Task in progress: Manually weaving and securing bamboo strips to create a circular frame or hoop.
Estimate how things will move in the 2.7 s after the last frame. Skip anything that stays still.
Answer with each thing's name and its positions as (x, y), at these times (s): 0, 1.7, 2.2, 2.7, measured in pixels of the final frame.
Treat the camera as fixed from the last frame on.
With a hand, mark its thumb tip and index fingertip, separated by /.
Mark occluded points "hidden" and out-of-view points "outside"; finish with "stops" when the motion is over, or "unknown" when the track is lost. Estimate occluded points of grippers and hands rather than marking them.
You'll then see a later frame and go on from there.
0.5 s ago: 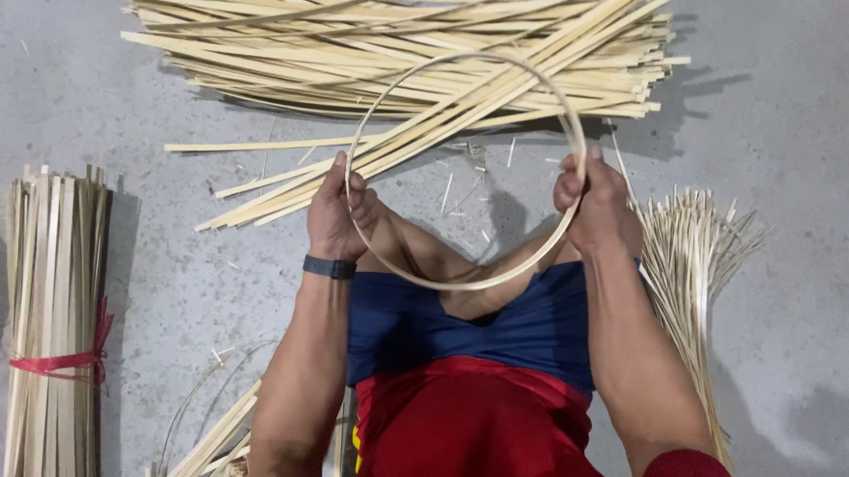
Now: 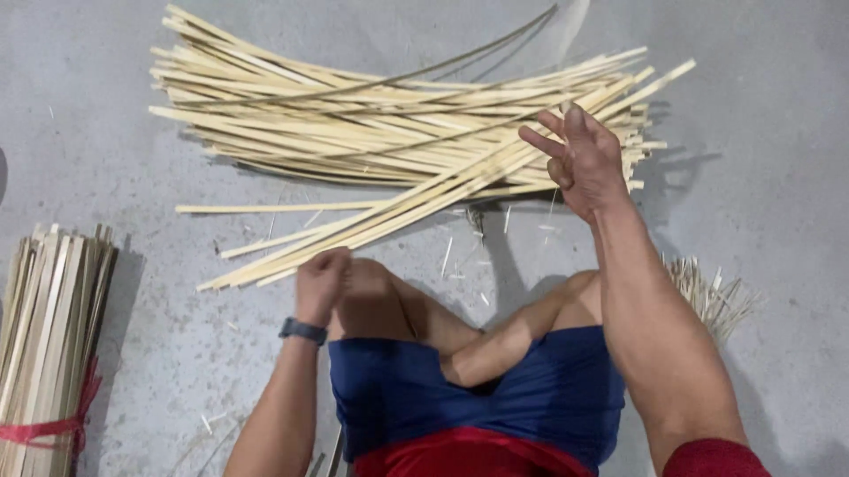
long flat bamboo strip: hidden (535, 297) (512, 333) (471, 331)
thin bamboo binding strip: hidden hidden (747, 230) (488, 344)
left hand: (346, 253)/(347, 254) (230, 318)/(230, 311) (279, 210)/(303, 194) (493, 258)/(486, 276)

